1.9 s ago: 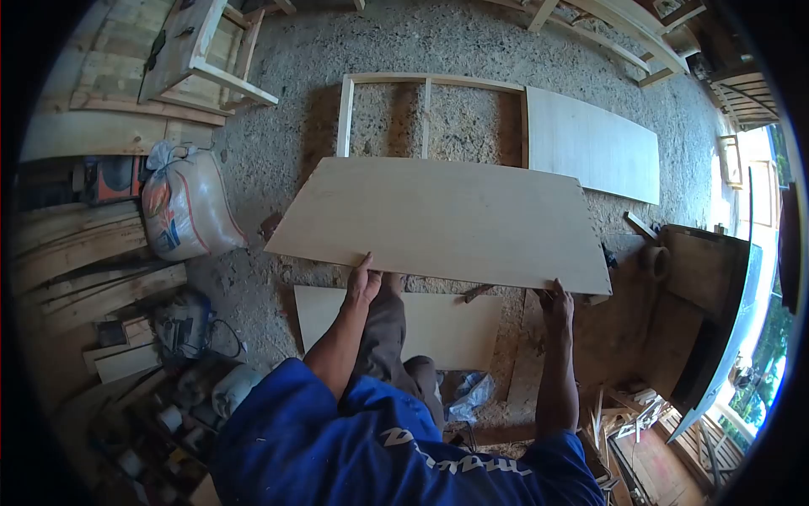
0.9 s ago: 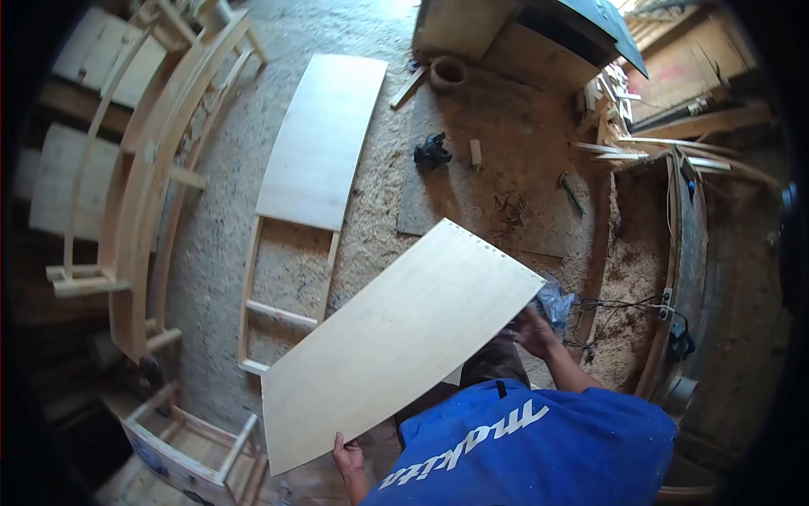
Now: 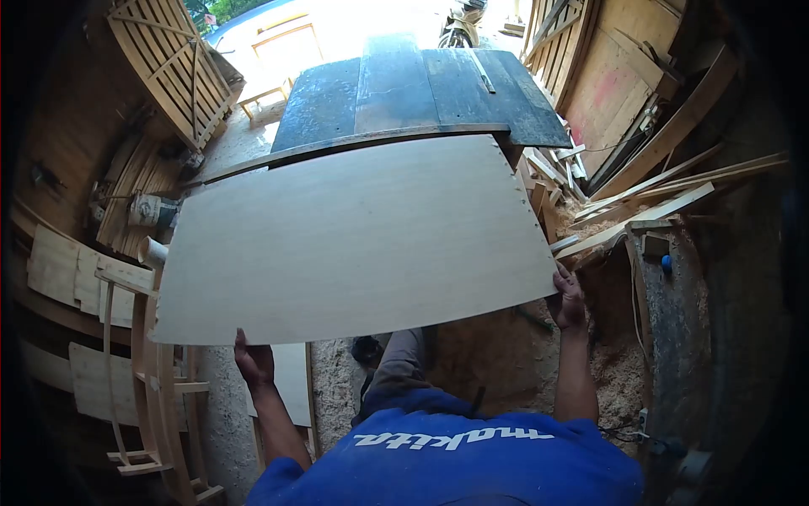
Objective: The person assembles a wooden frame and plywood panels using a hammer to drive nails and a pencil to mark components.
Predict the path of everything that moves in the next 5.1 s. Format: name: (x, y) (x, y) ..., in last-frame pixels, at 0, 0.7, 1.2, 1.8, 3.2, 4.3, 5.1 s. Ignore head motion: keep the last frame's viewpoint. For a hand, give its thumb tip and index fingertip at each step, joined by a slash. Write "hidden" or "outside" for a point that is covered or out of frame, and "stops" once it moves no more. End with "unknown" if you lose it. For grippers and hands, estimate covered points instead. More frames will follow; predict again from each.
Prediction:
large plywood panel: (360, 240) (393, 113) (393, 114) (393, 114) (392, 142) (425, 150) (427, 144)
sliding saw carriage with wooden fence: (354, 139) (354, 139) (354, 139) (354, 139) (362, 174) (410, 191) (414, 183)
thin plywood strip: (482, 71) (482, 71) (478, 66) (524, 32) hidden hidden hidden
left hand: (238, 329)/(244, 312) (324, 127)/(327, 141) (292, 179)/(295, 187) (268, 151)/(269, 157) (266, 192)/(251, 192) (325, 188)/(324, 205) (335, 190)/(333, 203)
right hand: (555, 271)/(546, 257) (503, 105)/(503, 106) (490, 88)/(493, 91) (545, 55)/(547, 57) (503, 152)/(510, 145) (524, 177)/(521, 181) (534, 167)/(531, 174)

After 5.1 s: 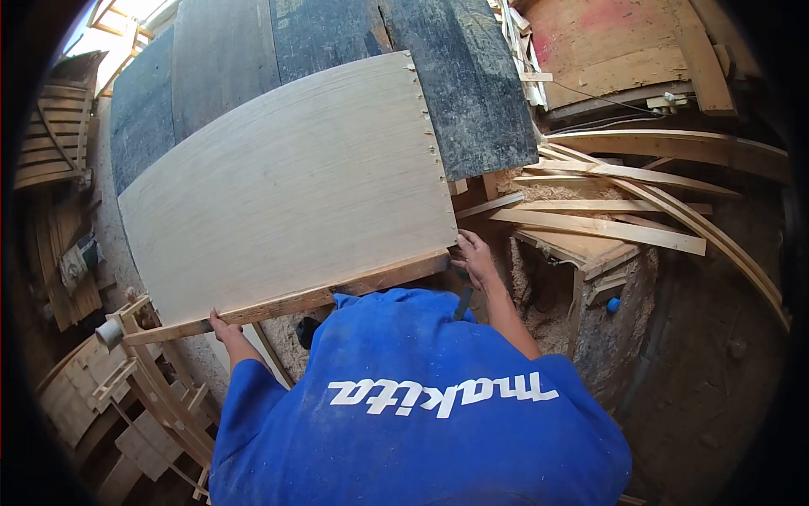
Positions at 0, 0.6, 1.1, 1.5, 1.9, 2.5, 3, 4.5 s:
large plywood panel: (293, 187) (307, 174) (306, 188) (309, 185) (290, 195) (262, 208) (281, 194) (274, 174)
sliding saw carriage with wooden fence: (291, 302) (298, 303) (292, 303) (295, 302) (282, 306) (277, 305) (285, 302) (279, 285)
left hand: (213, 306)/(220, 311) (351, 269)/(350, 270) (360, 266)/(356, 276) (363, 263)/(359, 279) (357, 270)/(363, 274) (289, 318)/(256, 277) (293, 313)/(262, 275) (284, 290)/(252, 254)
right hand: (463, 235)/(458, 232) (650, 127)/(652, 125) (653, 115)/(653, 115) (635, 111)/(637, 110) (509, 214)/(502, 211) (456, 228)/(454, 223) (453, 228)/(452, 225) (327, 255)/(334, 240)

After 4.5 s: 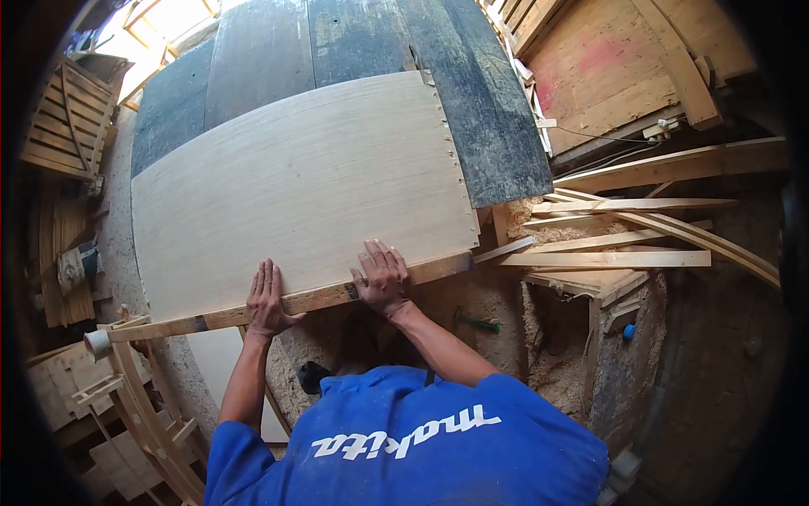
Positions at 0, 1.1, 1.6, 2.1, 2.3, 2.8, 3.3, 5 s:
large plywood panel: (303, 190) (293, 87) (289, 55) (269, 54) (266, 50) (269, 55) (248, 20) hidden
sliding saw carriage with wooden fence: (298, 302) (273, 165) (271, 122) (250, 123) (235, 124) (241, 117) hidden hidden
left hand: (303, 310)/(274, 265) (270, 179)/(254, 139) (267, 138)/(253, 104) (251, 116)/(244, 97) (228, 59)/(225, 57) (246, 26)/(236, 24) outside unknown
right hand: (356, 270)/(364, 256) (331, 129)/(338, 120) (326, 90)/(331, 84) (276, 89)/(281, 81) (260, 98)/(269, 83) (263, 95)/(269, 82) (268, 108)/(274, 102) unknown

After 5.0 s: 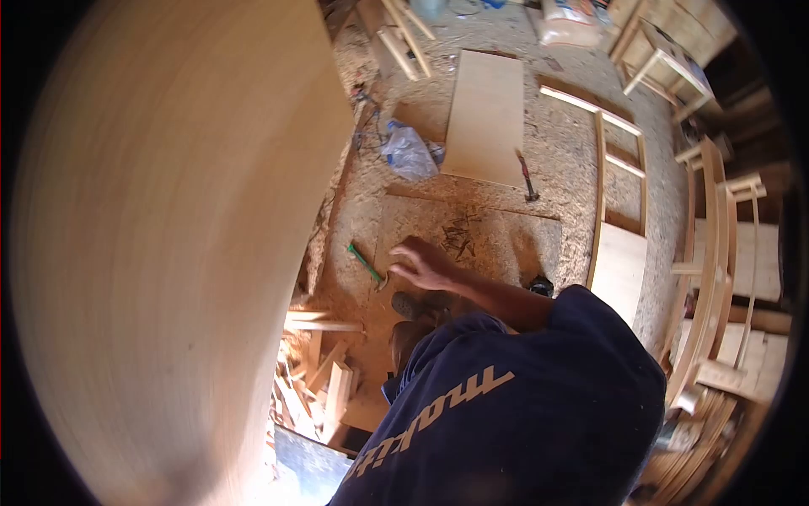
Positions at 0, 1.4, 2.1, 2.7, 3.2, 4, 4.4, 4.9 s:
large plywood panel: hidden outside outside (619, 27) (626, 70) (644, 72) (654, 85) (650, 96)
black pencil: hidden hidden hidden hidden outside (631, 29) (641, 34) (635, 40)

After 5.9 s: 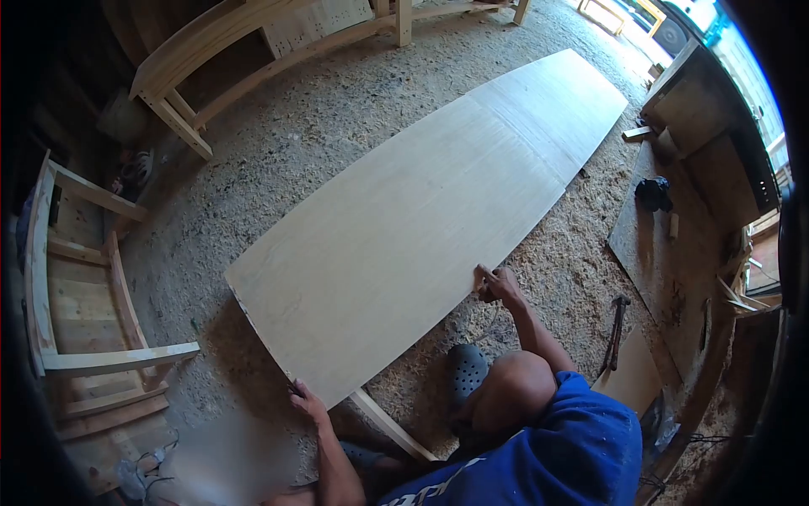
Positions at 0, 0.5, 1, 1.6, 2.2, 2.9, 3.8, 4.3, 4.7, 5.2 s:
large plywood panel: (398, 240) (411, 238) (408, 238) (385, 241) (394, 241) (405, 241) (404, 243) (403, 240) (410, 229) (441, 199)
black pencil: (295, 390) (294, 387) (294, 387) hidden hidden hidden hidden hidden (263, 382) (454, 113)
left hand: (296, 379)/(294, 386) (297, 376)/(297, 385) (299, 377)/(298, 384) (309, 374)/(314, 368) (310, 373)/(313, 368) (311, 373)/(306, 367) (310, 371)/(305, 368) (312, 369)/(303, 370) (278, 370)/(273, 384) (455, 113)/(450, 104)
right hand: (481, 263)/(481, 283) (487, 259)/(492, 282) (487, 258)/(487, 277) (485, 258)/(485, 275) (489, 258)/(490, 267) (490, 265)/(490, 264) (490, 266)/(490, 264) (459, 222)/(477, 197) (494, 148)/(513, 134) unknown

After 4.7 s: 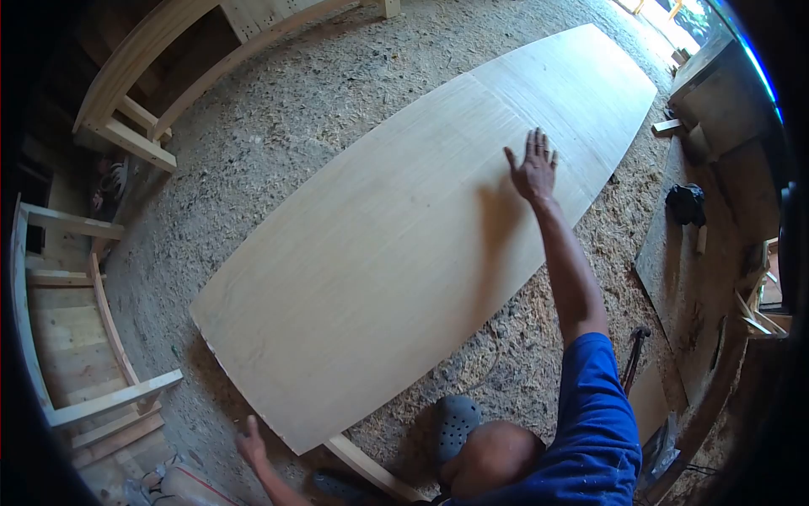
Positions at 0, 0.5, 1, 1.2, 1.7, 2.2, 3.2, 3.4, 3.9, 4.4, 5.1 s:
large plywood panel: (392, 259) (433, 218) (450, 211) (453, 206) (474, 202) (474, 207) (468, 208) (468, 209) (447, 226) (391, 268) (369, 286)
black pencil: (239, 426) (449, 102) (488, 99) (489, 100) (477, 89) (468, 82) (468, 77) (468, 77) (465, 101) (213, 362) (329, 437)
left hand: (252, 416)/(250, 426) (450, 103)/(444, 89) (484, 98)/(485, 77) (485, 97)/(485, 76) (481, 89)/(472, 70) (473, 81)/(459, 77) (470, 79)/(455, 79) (470, 80)/(456, 79) (460, 98)/(454, 88) (221, 359)/(218, 358) (332, 438)/(316, 427)

